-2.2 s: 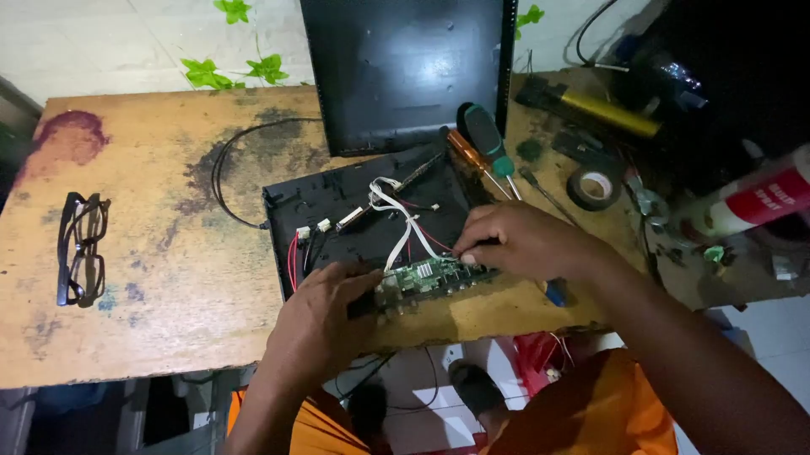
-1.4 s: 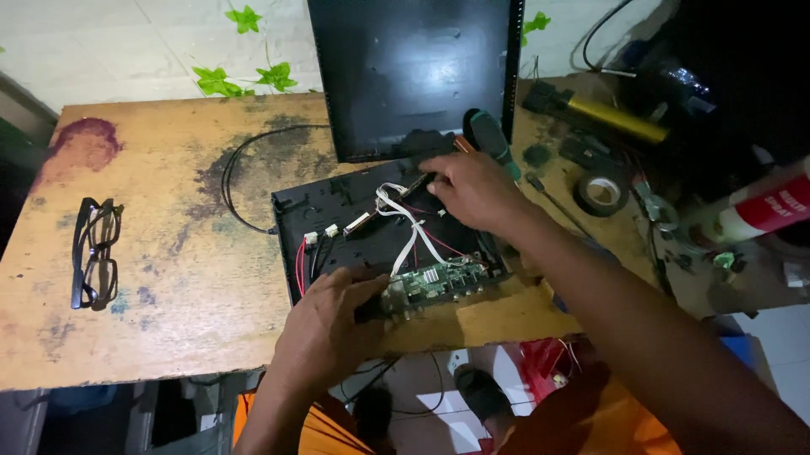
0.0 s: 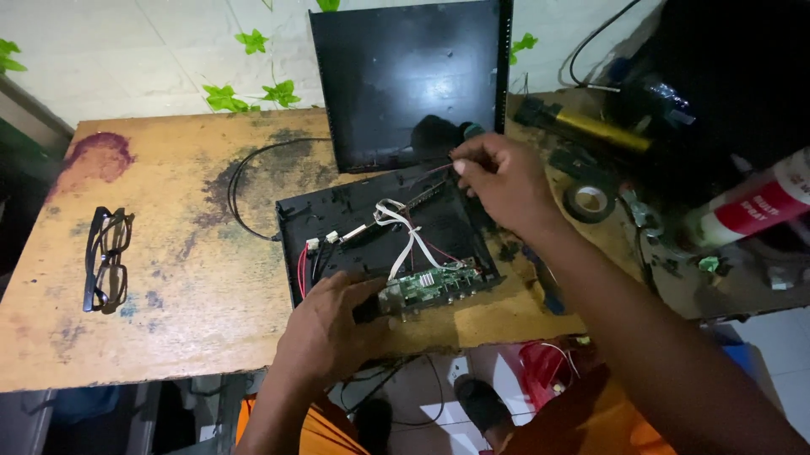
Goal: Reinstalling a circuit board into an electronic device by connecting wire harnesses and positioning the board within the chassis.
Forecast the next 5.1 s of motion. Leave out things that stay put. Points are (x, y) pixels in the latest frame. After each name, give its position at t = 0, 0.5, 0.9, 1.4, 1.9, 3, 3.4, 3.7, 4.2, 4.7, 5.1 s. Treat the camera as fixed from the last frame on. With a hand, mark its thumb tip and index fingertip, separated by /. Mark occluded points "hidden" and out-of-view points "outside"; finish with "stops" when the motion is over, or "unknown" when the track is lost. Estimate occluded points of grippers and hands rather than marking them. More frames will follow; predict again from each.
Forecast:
narrow orange circuit board: (392, 214) (392, 213) (383, 223) (385, 212) (377, 201) (375, 193) (374, 191) (375, 188) (373, 181) (372, 183) (372, 194)
thin red and black wire with white plug: (418, 202) (427, 228) (427, 221) (426, 213) (426, 205) (435, 226) (436, 231) (435, 227) (435, 229) (435, 229) (444, 234)
left hand: (392, 323)/(384, 280) (354, 251)/(350, 233) (350, 241)/(345, 238) (350, 240)/(331, 225) (331, 232)/(321, 219) (325, 228)/(319, 213) (325, 228)/(319, 213) (324, 229)/(315, 211) (329, 229)/(316, 208) stops
right hand: (459, 164)/(455, 158) (446, 216)/(433, 179) (435, 214)/(424, 199) (437, 212)/(429, 200) (448, 203)/(440, 194) (466, 221)/(456, 211) (466, 222)/(457, 211) (467, 219)/(461, 207) stops

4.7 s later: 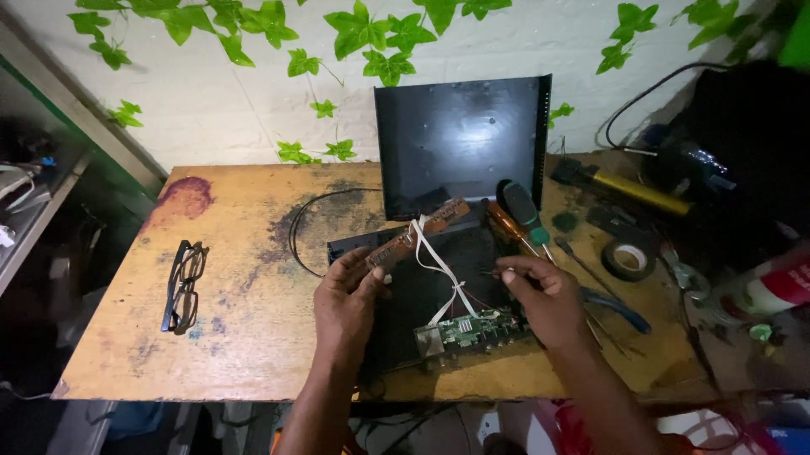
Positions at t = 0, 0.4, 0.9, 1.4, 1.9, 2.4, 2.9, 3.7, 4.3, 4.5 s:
thin red and black wire with white plug: (475, 278) (483, 283) (476, 298) (476, 304) (480, 306) (476, 301) (463, 298) (464, 294) (457, 297) (453, 297)
left hand: (379, 269)/(367, 252) (381, 271)/(368, 256) (383, 272)/(371, 259) (396, 303)/(381, 274) (419, 353)/(420, 321) (420, 353)/(422, 324) (421, 369)/(423, 326) (422, 370)/(425, 324) (427, 365)/(425, 324) (423, 362)/(423, 323)
right hand: (506, 269)/(502, 258) (506, 271)/(506, 260) (499, 303)/(498, 287) (497, 318)/(490, 304) (510, 317)/(501, 306) (507, 319)/(486, 296) (487, 313)/(471, 303) (479, 319)/(464, 316) (462, 336)/(454, 346) (462, 336)/(453, 341)

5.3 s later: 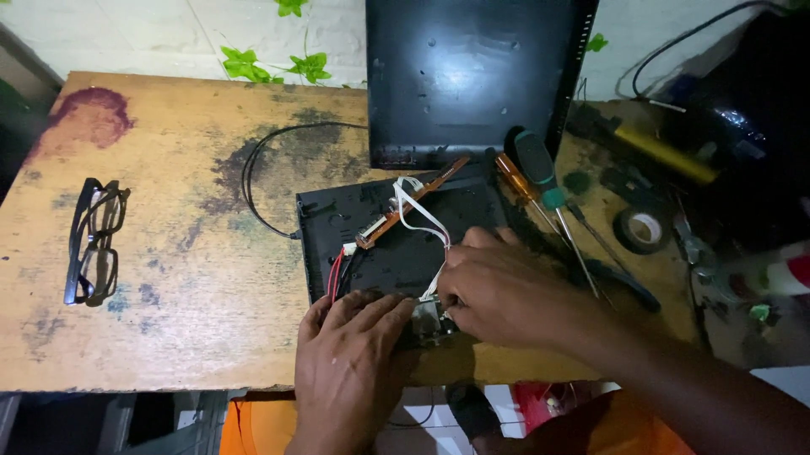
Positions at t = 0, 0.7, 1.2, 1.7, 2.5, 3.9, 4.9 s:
green circuit board: (440, 316) (446, 318) (450, 316) (454, 316) (447, 321) (472, 313) (455, 314)
left hand: (412, 343)/(416, 301) (412, 348)/(416, 298) (423, 344)/(416, 297) (426, 346)/(417, 298) (423, 347)/(418, 300) (454, 308)/(435, 228) (312, 274)/(292, 250)
right hand: (451, 312)/(451, 311) (463, 312)/(445, 317) (463, 308)/(456, 310) (488, 313)/(447, 298) (470, 295)/(452, 307) (470, 289)/(460, 274) (461, 299)/(466, 302)

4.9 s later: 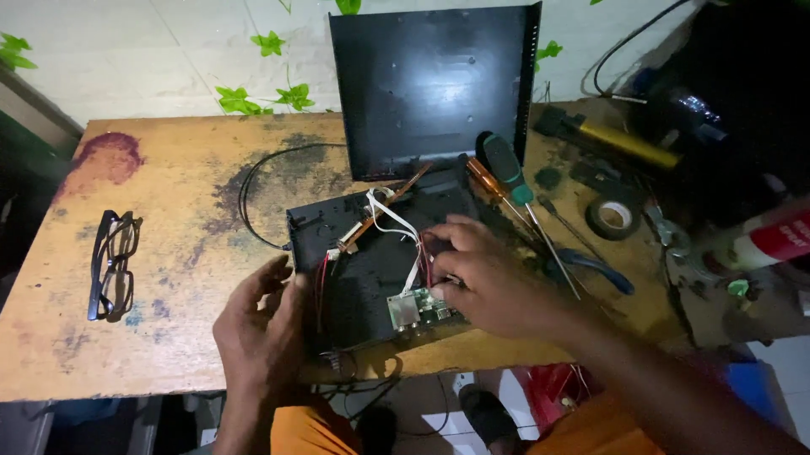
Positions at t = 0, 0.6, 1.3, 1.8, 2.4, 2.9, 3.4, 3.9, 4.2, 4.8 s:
narrow orange circuit board: (383, 209) (383, 209) (383, 209) (383, 209) (383, 209) (383, 209) (393, 205) (401, 202) (388, 207) (388, 207)
green circuit board: (430, 307) (424, 312) (420, 312) (421, 312) (429, 310) (435, 307) (435, 307) (435, 307) (435, 307) (449, 302)
thin red and black wire with white plug: (428, 263) (423, 266) (414, 265) (412, 266) (426, 255) (427, 254) (438, 255) (439, 248) (440, 243) (442, 235)
left hand: (297, 279)/(282, 261) (347, 298)/(304, 252) (344, 299)/(313, 259) (344, 299)/(312, 259) (342, 300)/(313, 260) (333, 271)/(325, 256) (389, 240)/(387, 234) (378, 223)/(378, 220) (398, 281)/(402, 271) (398, 302)/(403, 287)
right hand: (437, 293)/(443, 297) (432, 298)/(436, 309) (430, 306)/(431, 313) (429, 308)/(434, 314) (434, 295)/(433, 297) (438, 277)/(427, 274) (442, 278)/(434, 241) (438, 281)/(422, 251) (444, 269)/(436, 248) (471, 249)/(463, 247)

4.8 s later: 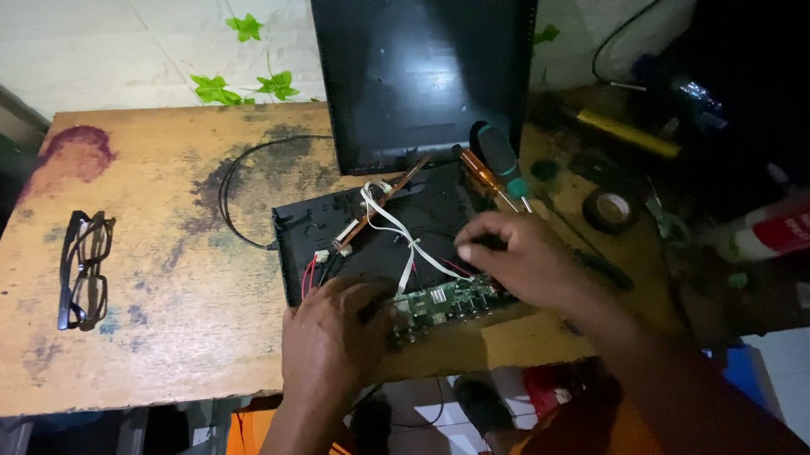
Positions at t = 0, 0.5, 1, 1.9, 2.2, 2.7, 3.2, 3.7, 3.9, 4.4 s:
green circuit board: (443, 305) (439, 307) (440, 308) (433, 310) (434, 309) (429, 312) stops
left hand: (389, 306)/(394, 289) (389, 308)/(390, 292) (385, 312)/(389, 291) (389, 312)/(395, 291) (386, 313)/(389, 292) (379, 312)/(386, 293) (385, 314)/(384, 298) (382, 310)/(392, 290) (386, 311)/(389, 304) (386, 360)/(395, 303)
right hand: (464, 249)/(457, 246) (466, 283)/(463, 278) (463, 276)/(439, 238) (442, 294)/(452, 287) (443, 282)/(444, 287) (432, 289)/(425, 262) (431, 296)/(412, 288) (426, 297)/(418, 265) (424, 297)/(416, 257) (423, 298)/(409, 255)

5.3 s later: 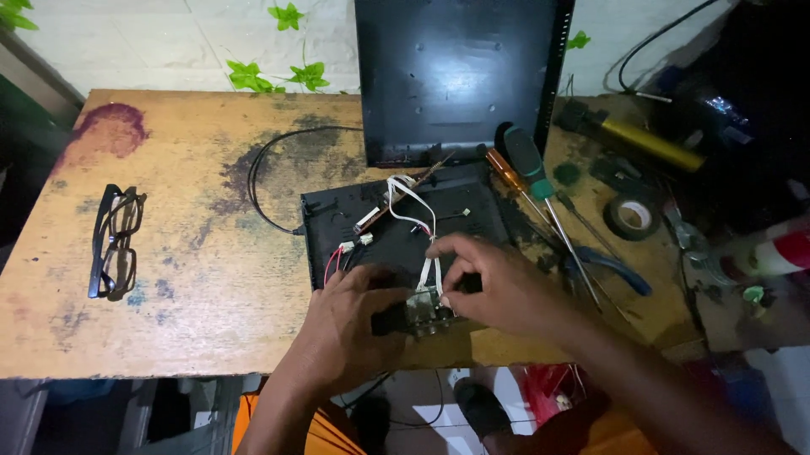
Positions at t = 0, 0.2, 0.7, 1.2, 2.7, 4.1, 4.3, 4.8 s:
right hand: (446, 298)/(431, 258) (449, 299)/(421, 246) (445, 301)/(442, 287) (450, 303)/(417, 274) (468, 296)/(472, 313) (438, 290)/(446, 297) (451, 292)/(439, 292) (440, 300)/(438, 303)

